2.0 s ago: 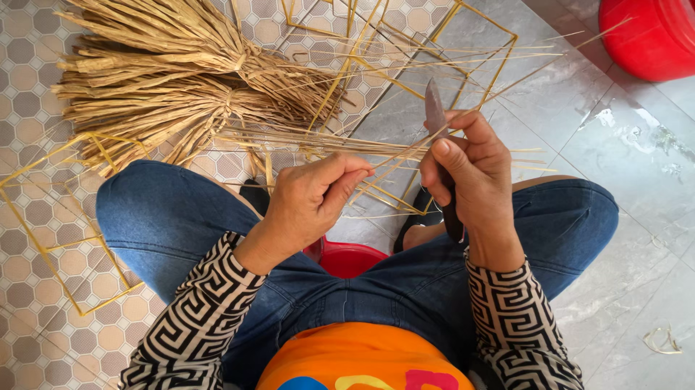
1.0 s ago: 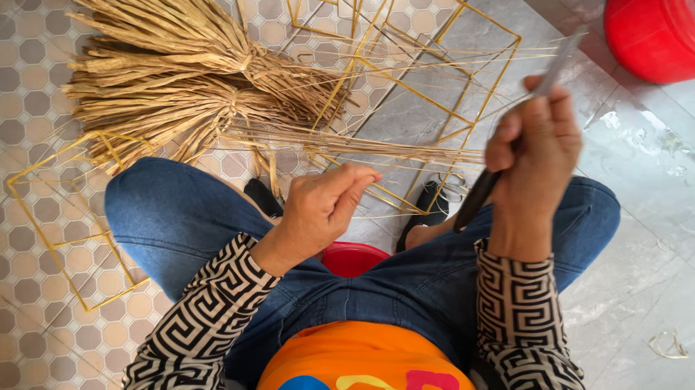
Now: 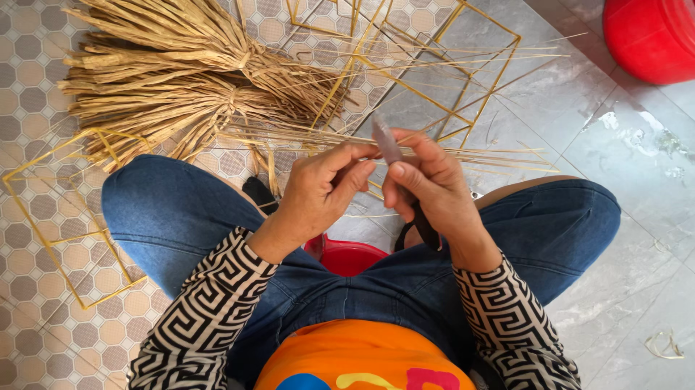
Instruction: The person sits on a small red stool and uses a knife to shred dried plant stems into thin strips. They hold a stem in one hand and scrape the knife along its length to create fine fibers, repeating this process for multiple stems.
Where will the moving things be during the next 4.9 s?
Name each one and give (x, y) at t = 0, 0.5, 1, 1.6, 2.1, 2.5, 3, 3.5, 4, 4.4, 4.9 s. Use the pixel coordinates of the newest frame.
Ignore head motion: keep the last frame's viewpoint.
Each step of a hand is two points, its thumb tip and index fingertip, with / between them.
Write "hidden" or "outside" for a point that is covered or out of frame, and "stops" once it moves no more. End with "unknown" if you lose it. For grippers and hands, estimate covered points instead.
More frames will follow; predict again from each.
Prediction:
knife with black handle: (405, 182) (403, 183) (469, 160) (564, 138) (416, 187) (448, 177) (428, 200) (402, 218) (396, 227) stops
thin dried plant stem: (462, 110) (453, 113) (447, 93) (515, 118) (477, 111) (476, 112) (499, 117) (498, 119) (495, 124) (490, 123) (458, 120)
left hand: (371, 165)/(379, 149) (370, 162)/(375, 156) (347, 156)/(356, 156) (343, 171)/(351, 161) (354, 160)/(363, 147) (346, 185)/(352, 180) (358, 198)/(364, 194) (362, 205)/(370, 190) (366, 206)/(371, 194) (366, 210)/(366, 209) (353, 214)/(356, 211)
right hand: (395, 163)/(383, 134) (393, 165)/(382, 142) (476, 131)/(470, 95) (590, 111)/(590, 90) (413, 164)/(405, 128) (443, 157)/(437, 118) (418, 177)/(402, 144) (388, 199)/(372, 167) (382, 210)/(362, 172) (394, 200)/(376, 176) (380, 211)/(362, 176)

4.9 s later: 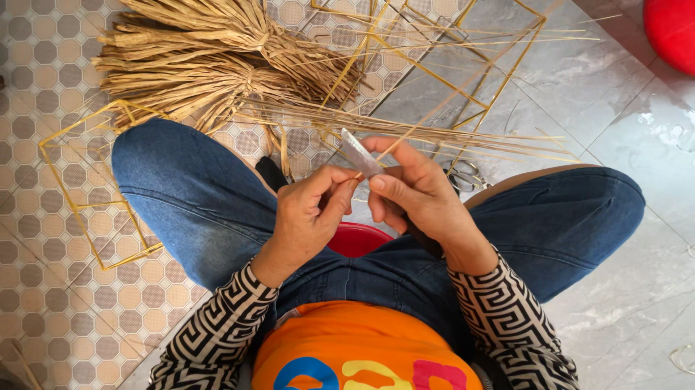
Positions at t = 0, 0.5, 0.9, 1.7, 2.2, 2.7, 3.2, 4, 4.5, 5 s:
knife with black handle: (391, 195) (418, 174) (429, 169) (465, 154) (499, 146) (422, 177) (385, 200) (422, 176) (468, 154) (393, 196)
thin dried plant stem: (462, 87) (477, 95) (476, 96) (476, 108) (461, 120) (396, 85) (470, 92) (469, 98) (481, 110) (429, 88)
left hand: (352, 182)/(355, 178) (333, 193)/(340, 190) (328, 201)/(331, 199) (317, 215)/(322, 210) (296, 209)/(301, 203) (320, 187)/(332, 182) (361, 179)/(368, 164) (346, 196)/(353, 198) (321, 206)/(330, 207) (341, 185)/(353, 179)
right hand: (378, 178)/(363, 145) (405, 151)/(385, 145) (418, 143)/(400, 137) (461, 120)/(444, 112) (495, 100)/(482, 87) (410, 161)/(397, 122) (373, 189)/(353, 150) (411, 157)/(394, 147) (473, 126)/(457, 112) (379, 179)/(370, 152)

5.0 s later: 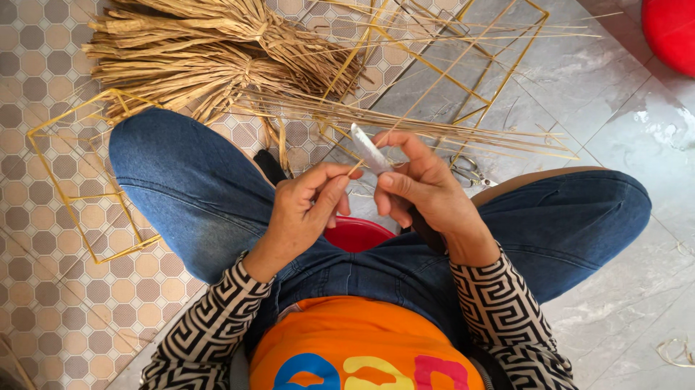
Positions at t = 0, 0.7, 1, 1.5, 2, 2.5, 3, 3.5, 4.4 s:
knife with black handle: (397, 191) (384, 198) (384, 198) (401, 185) (445, 167) (409, 182) (422, 178) (461, 156) (392, 198)
thin dried plant stem: (437, 81) (441, 88) (436, 85) (433, 93) (474, 106) (457, 92) (468, 98) (479, 104) (455, 95)
left hand: (345, 179)/(357, 173) (352, 175)/(357, 175) (355, 177)/(360, 178) (361, 190)/(365, 190) (336, 199)/(344, 201) (364, 191)/(372, 184) (348, 195)/(354, 195) (335, 202)/(340, 202) (355, 191)/(356, 190)
right hand: (383, 174)/(374, 146) (372, 183)/(362, 162) (371, 182)/(362, 165) (387, 166)/(383, 165) (431, 144)/(427, 130) (396, 166)/(392, 153) (410, 157)/(398, 151) (460, 133)/(451, 114) (382, 183)/(371, 173)

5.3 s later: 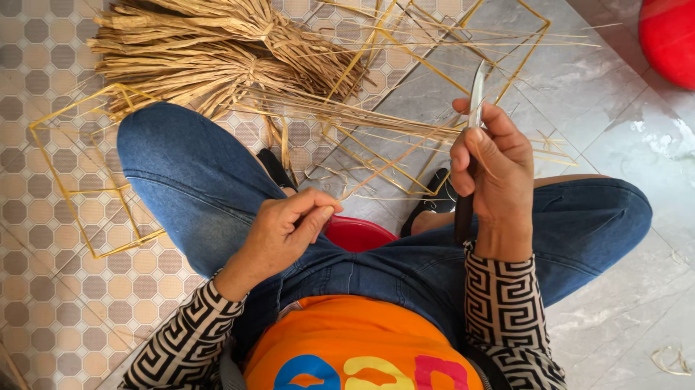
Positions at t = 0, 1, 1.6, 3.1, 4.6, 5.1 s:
knife with black handle: (470, 155) (477, 148) (361, 220) (351, 221) (356, 219) (361, 220)
thin dried plant stem: (478, 108) (470, 98) (324, 64) hidden hidden hidden
left hand: (330, 210)/(335, 210) (317, 210)/(323, 210) (287, 144)/(300, 136) unknown
right hand: (476, 129)/(463, 107) (482, 121)/(508, 74) (358, 221)/(332, 197) (342, 224)/(349, 223) (348, 224)/(353, 222) (349, 222)/(354, 219)

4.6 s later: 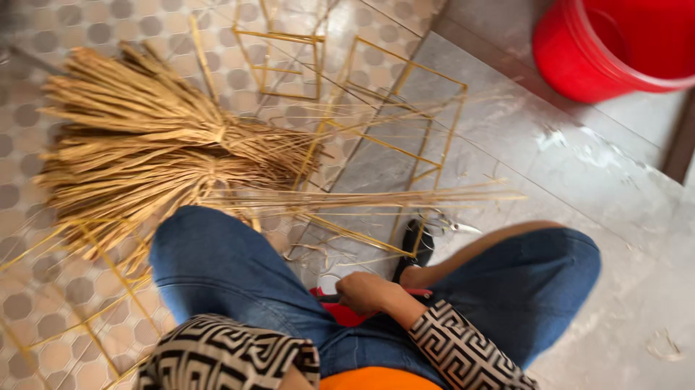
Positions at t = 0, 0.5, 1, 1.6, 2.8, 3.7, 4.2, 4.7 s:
knife with black handle: (345, 298) (350, 296) (349, 294) (351, 295) (346, 298) (359, 275) (382, 247) (430, 220)
thin dried plant stem: hidden hidden hidden hidden (408, 156) (429, 128) (306, 161) (374, 170)
left hand: outside outside/(456, 376) (415, 361)/(453, 354) (335, 157)/(334, 159) (330, 178)/(330, 179) (325, 175)/(324, 170) (353, 183)/(354, 184) (308, 175)/(307, 158)
right hand: (338, 305)/(342, 300) (339, 302)/(343, 296) (347, 305)/(346, 296) (340, 301)/(346, 293) (340, 303)/(343, 295) (349, 279)/(348, 280) (380, 235)/(378, 194) (437, 206)/(436, 173)

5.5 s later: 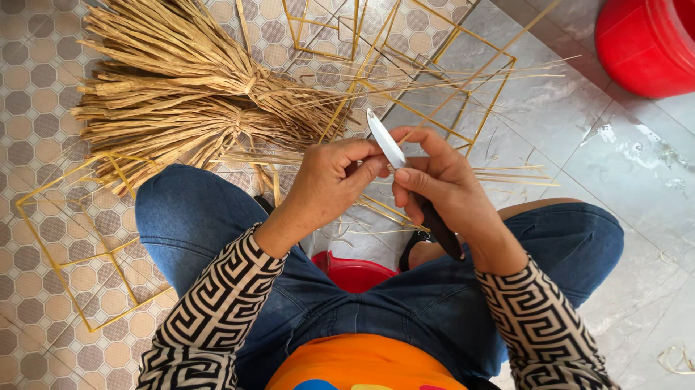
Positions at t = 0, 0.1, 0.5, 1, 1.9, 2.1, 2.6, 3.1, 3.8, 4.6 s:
knife with black handle: (413, 186) (408, 189) (445, 169) (414, 197) (439, 178) (446, 178) (456, 176) (485, 166) (518, 190) (424, 212)
thin dried plant stem: (478, 74) (482, 73) (496, 86) (512, 90) (504, 102) (501, 109) (494, 122) (484, 135) (400, 78) (336, 182)
left hand: (382, 162)/(392, 152) (381, 161)/(391, 152) (394, 178)/(402, 169) (389, 177)/(396, 167) (393, 184)/(397, 176) (390, 186)/(395, 180) (385, 187)/(389, 179) (377, 191)/(382, 183) (328, 166)/(334, 159) (349, 169)/(359, 162)
right hand: (395, 172)/(386, 139) (395, 173)/(386, 142) (429, 159)/(417, 141) (409, 184)/(398, 160) (428, 168)/(419, 157) (437, 165)/(429, 153) (449, 161)/(441, 148) (486, 144)/(478, 135) (520, 160)/(514, 153) (402, 207)/(388, 180)

